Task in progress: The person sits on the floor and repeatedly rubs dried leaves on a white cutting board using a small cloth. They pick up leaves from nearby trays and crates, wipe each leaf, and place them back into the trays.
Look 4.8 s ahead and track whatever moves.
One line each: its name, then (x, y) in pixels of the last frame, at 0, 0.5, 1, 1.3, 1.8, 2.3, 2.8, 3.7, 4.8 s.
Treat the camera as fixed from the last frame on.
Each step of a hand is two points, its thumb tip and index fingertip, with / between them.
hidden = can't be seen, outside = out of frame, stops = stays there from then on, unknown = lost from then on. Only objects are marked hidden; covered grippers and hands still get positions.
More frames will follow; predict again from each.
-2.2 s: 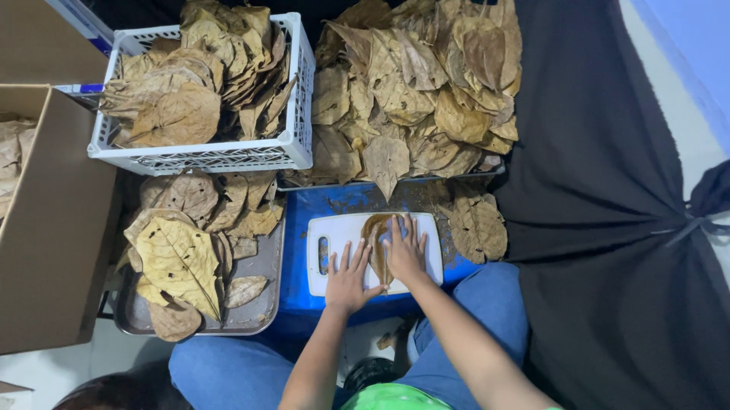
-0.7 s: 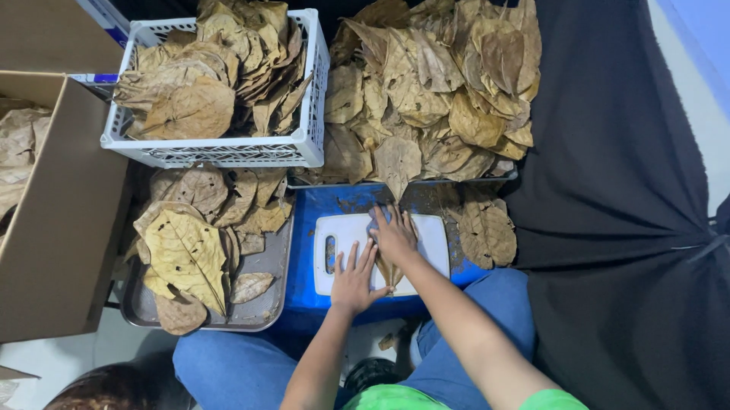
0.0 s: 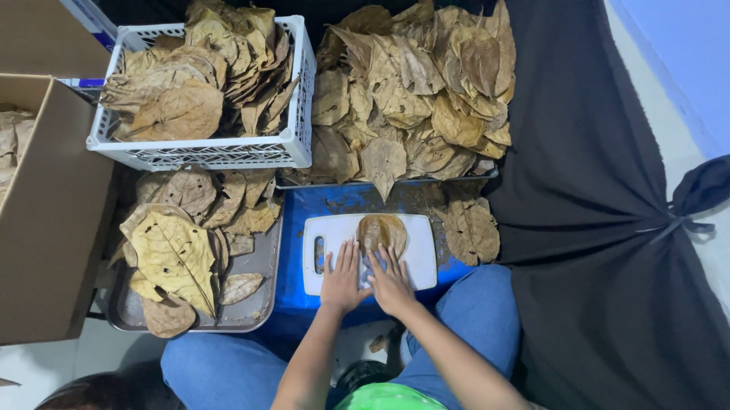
small blue-gray cloth: (375, 269) (359, 223) (412, 229) (416, 232) (416, 232) (413, 235) (420, 241) (379, 248) (381, 265)
left hand: (378, 284)/(360, 246) (384, 287)/(356, 245) (382, 268)/(349, 241) (378, 268)/(356, 252) (361, 267)/(361, 262) (386, 278)/(378, 267) (367, 280)/(374, 261) (385, 285)/(361, 241) (381, 284)/(365, 243)
right hand: (370, 275)/(369, 252) (351, 234)/(353, 209) (404, 237)/(405, 211) (369, 250)/(352, 237) (374, 248)/(369, 245) (408, 253)/(406, 228) (416, 247)/(415, 229) (373, 254)/(373, 232) (380, 270)/(378, 253)

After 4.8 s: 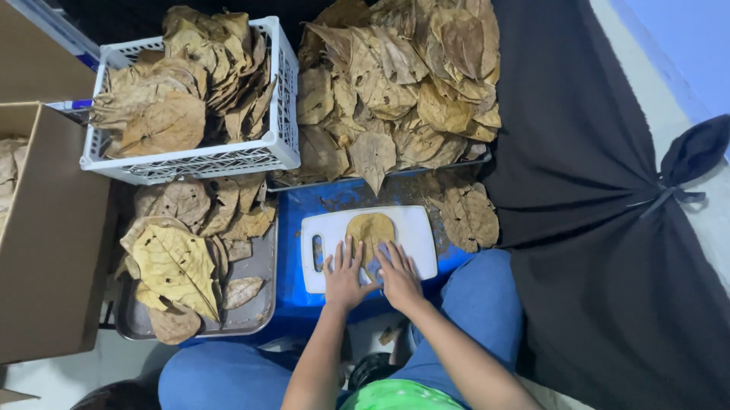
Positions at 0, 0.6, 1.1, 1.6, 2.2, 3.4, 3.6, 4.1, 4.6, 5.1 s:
small blue-gray cloth: (381, 264) (378, 230) (378, 262) (380, 252) (378, 223) (360, 226) (358, 222) (369, 260) (360, 236) (357, 227)
right hand: (381, 269)/(377, 252) (375, 238)/(374, 217) (380, 264)/(374, 249) (379, 257)/(377, 234) (377, 225)/(373, 208) (357, 232)/(357, 208) (357, 227)/(352, 209) (369, 269)/(360, 259) (359, 241)/(349, 230) (360, 229)/(349, 221)

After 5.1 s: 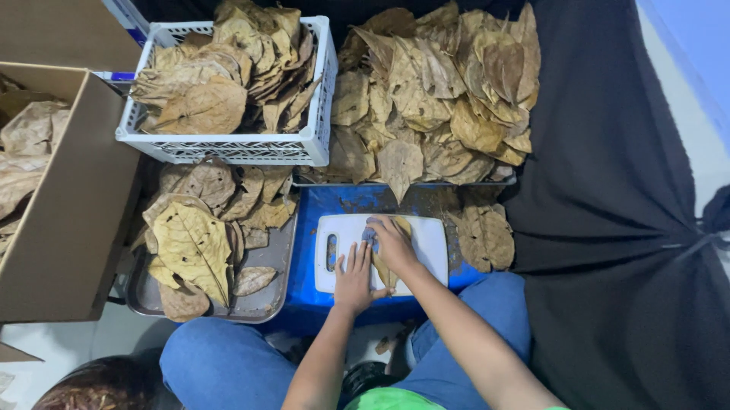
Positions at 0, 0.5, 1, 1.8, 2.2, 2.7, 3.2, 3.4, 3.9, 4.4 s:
small blue-gray cloth: (374, 235) (384, 265) (375, 230) (384, 274) (386, 239) (381, 227) (391, 266) (393, 250) (392, 222) (391, 274)
right hand: (376, 237)/(367, 228) (384, 272)/(379, 257) (375, 236)/(370, 221) (386, 278)/(381, 263) (386, 244)/(385, 225) (384, 228)/(379, 218) (390, 273)/(390, 254) (388, 255)/(391, 235) (390, 225)/(389, 210) (393, 281)/(390, 265)

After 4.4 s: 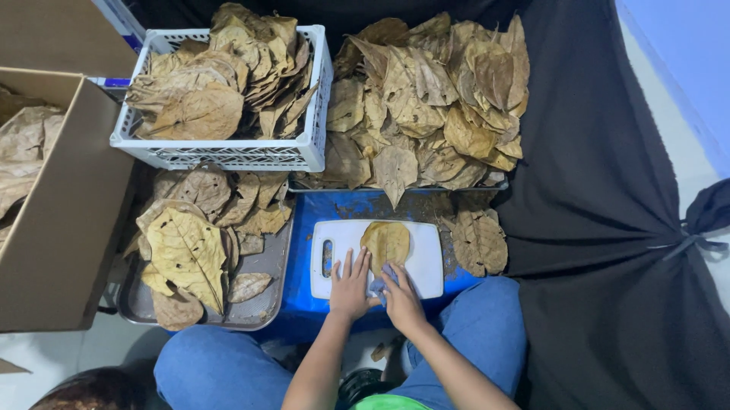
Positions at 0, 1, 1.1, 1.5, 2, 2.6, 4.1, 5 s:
small blue-gray cloth: (383, 281) (381, 228) (391, 223) (420, 242) (427, 242) stops
golden-brown teardrop leaf: (386, 248) (381, 254) (382, 254) (383, 256) (375, 255) (252, 234) (240, 252) (240, 252)
torn tan leaf: (344, 161) (344, 161) (344, 161) (344, 161) (344, 161) (344, 161) (344, 166) (386, 152)
pale brown leaf with a pointed tip: (395, 171) (395, 171) (395, 171) (395, 171) (395, 171) (395, 171) (399, 172) (452, 174)
left hand: (386, 299)/(369, 254) (392, 298)/(368, 255) (390, 301)/(368, 253) (376, 288)/(362, 252) (364, 274)/(368, 257) (371, 283)/(368, 257) (373, 284)/(372, 262) (377, 283)/(373, 260)
right hand: (385, 289)/(382, 273) (381, 234)/(375, 219) (394, 228)/(392, 217) (422, 259)/(414, 238) (388, 289)/(372, 260) (264, 257)/(249, 238) (351, 180)/(338, 161) (413, 165)/(392, 152)

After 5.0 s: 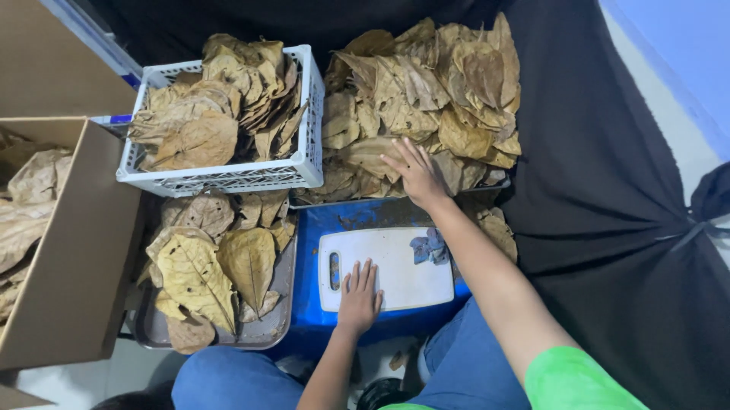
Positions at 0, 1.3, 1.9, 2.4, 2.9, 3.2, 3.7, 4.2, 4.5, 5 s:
small blue-gray cloth: (429, 247) (441, 245) (442, 251) (438, 244) (377, 304) (378, 297) (379, 262) (384, 254) (386, 301) (386, 267)
torn tan leaf: (378, 157) (387, 266) (386, 272) (385, 271) (383, 268) (383, 266) (382, 271) stops
pale brown leaf with a pointed tip: (445, 172) (429, 185) stops
left hand: (382, 289)/(376, 266) (368, 307)/(376, 294) (382, 310)/(374, 288) (383, 310)/(370, 281) (374, 319)/(370, 277) (380, 315)/(368, 277) (386, 314)/(368, 278) (389, 314)/(368, 277) (385, 317)/(368, 276) (389, 313)/(368, 276)
right hand: (404, 168)/(382, 157) (430, 255)/(430, 232) (445, 265)/(447, 230) (435, 256)/(435, 237) (382, 319)/(374, 294) (385, 307)/(377, 283) (380, 275)/(377, 249) (390, 262)/(380, 244) (390, 314)/(382, 292) (382, 282)/(381, 256)

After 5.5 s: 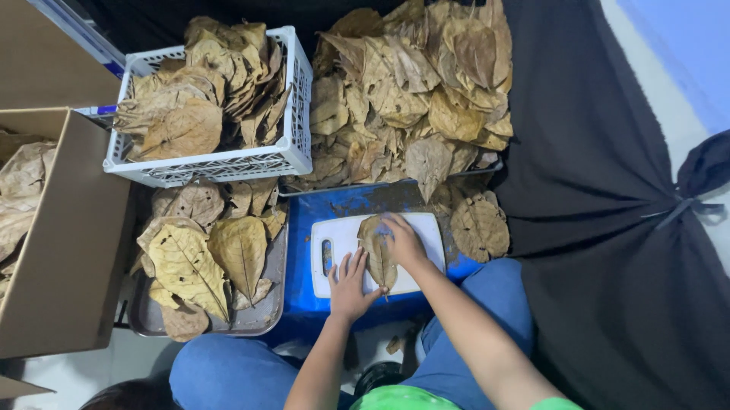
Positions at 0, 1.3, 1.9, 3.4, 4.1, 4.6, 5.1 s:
small blue-gray cloth: (387, 228) (369, 227) (377, 269) (375, 265) (358, 230) (378, 272) (376, 242)
right hand: (387, 236)/(381, 220) (369, 230)/(363, 210) (380, 282)/(372, 263) (375, 278)/(368, 261) (357, 239)/(353, 222) (380, 278)/(374, 265) (370, 255)/(369, 236)

